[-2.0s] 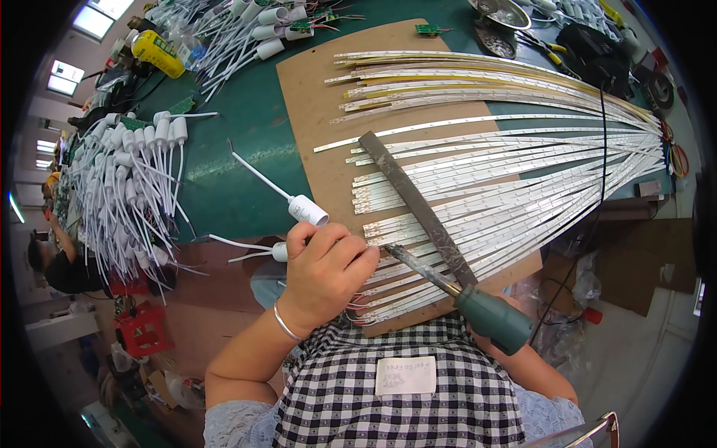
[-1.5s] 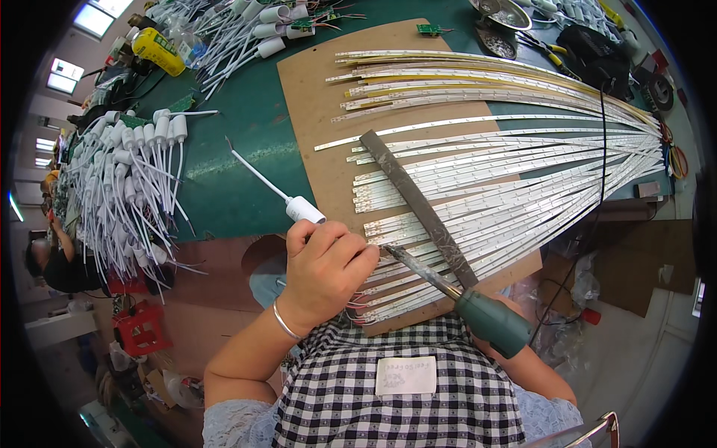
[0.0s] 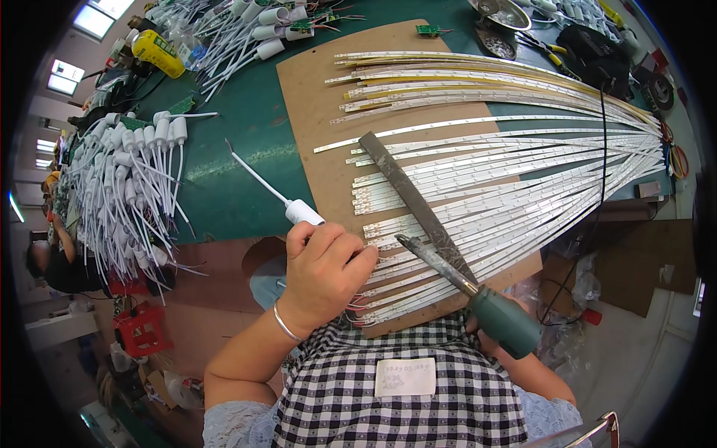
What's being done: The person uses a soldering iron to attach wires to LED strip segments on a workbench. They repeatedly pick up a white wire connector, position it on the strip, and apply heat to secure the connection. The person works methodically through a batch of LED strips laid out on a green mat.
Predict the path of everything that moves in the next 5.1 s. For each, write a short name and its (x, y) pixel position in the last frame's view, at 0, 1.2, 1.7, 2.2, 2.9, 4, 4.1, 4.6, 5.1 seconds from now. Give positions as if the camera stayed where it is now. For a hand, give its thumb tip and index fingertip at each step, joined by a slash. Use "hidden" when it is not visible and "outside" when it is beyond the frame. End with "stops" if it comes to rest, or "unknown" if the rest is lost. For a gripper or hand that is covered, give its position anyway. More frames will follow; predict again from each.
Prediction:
right hand: (469, 321)/(469, 302) (472, 327)/(474, 303) (468, 328)/(468, 306) (482, 325)/(478, 297) (479, 324)/(477, 300) (478, 328)/(475, 304) (476, 329)/(474, 305) (468, 327)/(468, 304) (485, 324)/(476, 307)

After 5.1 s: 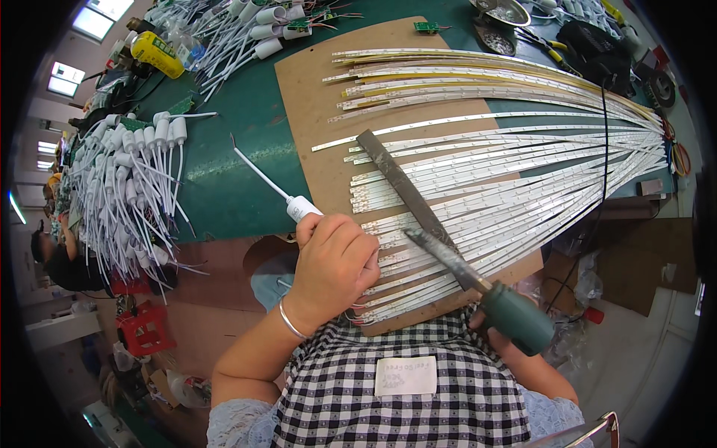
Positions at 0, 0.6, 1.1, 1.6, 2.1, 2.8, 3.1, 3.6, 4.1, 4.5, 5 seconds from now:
green soldering gun: (500, 302) (506, 296) (510, 291) hidden hidden hidden (562, 260) (561, 253) (555, 244) (562, 249) (560, 257)
bunch of white wire connectors: (258, 30) (258, 30) (258, 30) (258, 30) (258, 30) (258, 30) (258, 30) (267, 30) (269, 65) stops
left hand: (368, 252)/(370, 250) (366, 251)/(369, 252) (367, 251)/(370, 253) outside outside outside (176, 169)/(201, 108) (248, 52)/(242, 23) (245, 95)/(243, 68) (268, 24)/(275, 6) (345, 30)/(346, 15)
right hand: (485, 323)/(477, 305) (488, 323)/(484, 297) (490, 320)/(485, 296) (512, 314)/(504, 280) unknown

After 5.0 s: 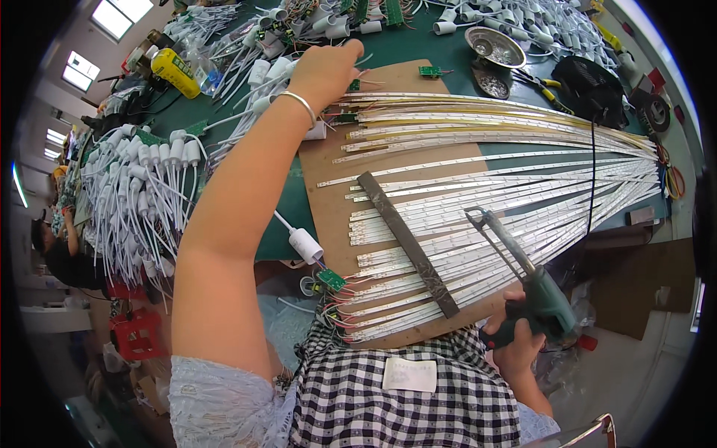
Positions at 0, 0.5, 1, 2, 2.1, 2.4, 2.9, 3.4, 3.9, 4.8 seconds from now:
green soldering gun: (541, 289) (540, 291) (500, 319) (488, 329) (485, 328) (480, 335) (471, 338) (478, 339) (468, 335) (480, 335)
white wire connector with circuit board: hidden (257, 69) (274, 250) (288, 266) stops
left hand: (353, 70)/(355, 56) (276, 25)/(277, 33) (343, 291)/(344, 286) (358, 295)/(358, 294) stops
right hand: (519, 319)/(509, 293) (516, 317)/(508, 294) (483, 352)/(478, 319) (473, 361)/(471, 326) (471, 362)/(471, 328) (466, 358)/(464, 337) (458, 353)/(460, 342) (459, 350)/(460, 340) (454, 352)/(457, 337) (468, 353)/(465, 336)

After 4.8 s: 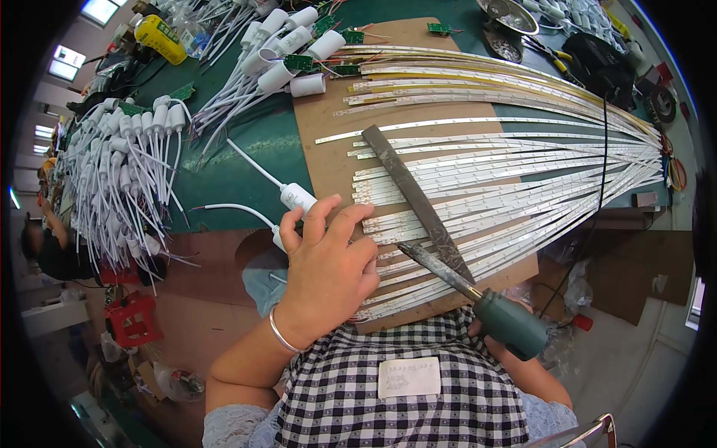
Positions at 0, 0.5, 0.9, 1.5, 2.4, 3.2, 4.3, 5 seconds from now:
green soldering gun: (493, 310) (493, 309) (492, 309) (494, 307) (484, 311) (476, 312) hidden (546, 224)
white wire connector with circuit board: (297, 199) (297, 199) (297, 199) (297, 199) (297, 199) (297, 199) (297, 199) (264, 227)
white wire connector with circuit board: (281, 237) (281, 237) (284, 238) (280, 239) (285, 244) (288, 243) (286, 242) (262, 245)
left hand: (366, 265)/(364, 262) (363, 264)/(362, 262) (357, 275)/(360, 273) (359, 269)/(360, 263) (364, 271)/(371, 265) (367, 274)/(373, 262) (367, 264)/(373, 257) (329, 267)/(315, 243)

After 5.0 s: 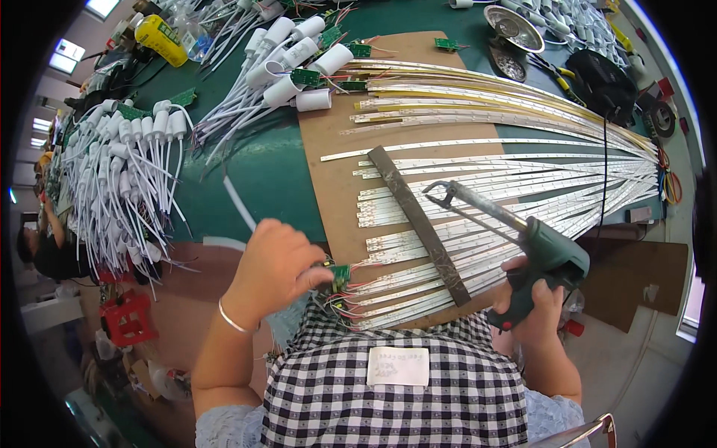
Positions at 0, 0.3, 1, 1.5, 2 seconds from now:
green soldering gun: (540, 244) (530, 238) (513, 239) (538, 242) (538, 250)
white wire connector with circuit board: (269, 243) (276, 249) (292, 264) (303, 274) (303, 274)
white wire connector with circuit board: (267, 260) (273, 268) (288, 285) (300, 298) (300, 298)
left hand: (331, 282)/(318, 257) (352, 286)/(343, 265) (372, 298)/(377, 273) (330, 176)/(334, 161) (327, 77)/(331, 69)
right hand: (539, 282)/(518, 251) (525, 279)/(507, 244) (509, 278)/(497, 243) (529, 280)/(511, 252) (532, 285)/(509, 259)

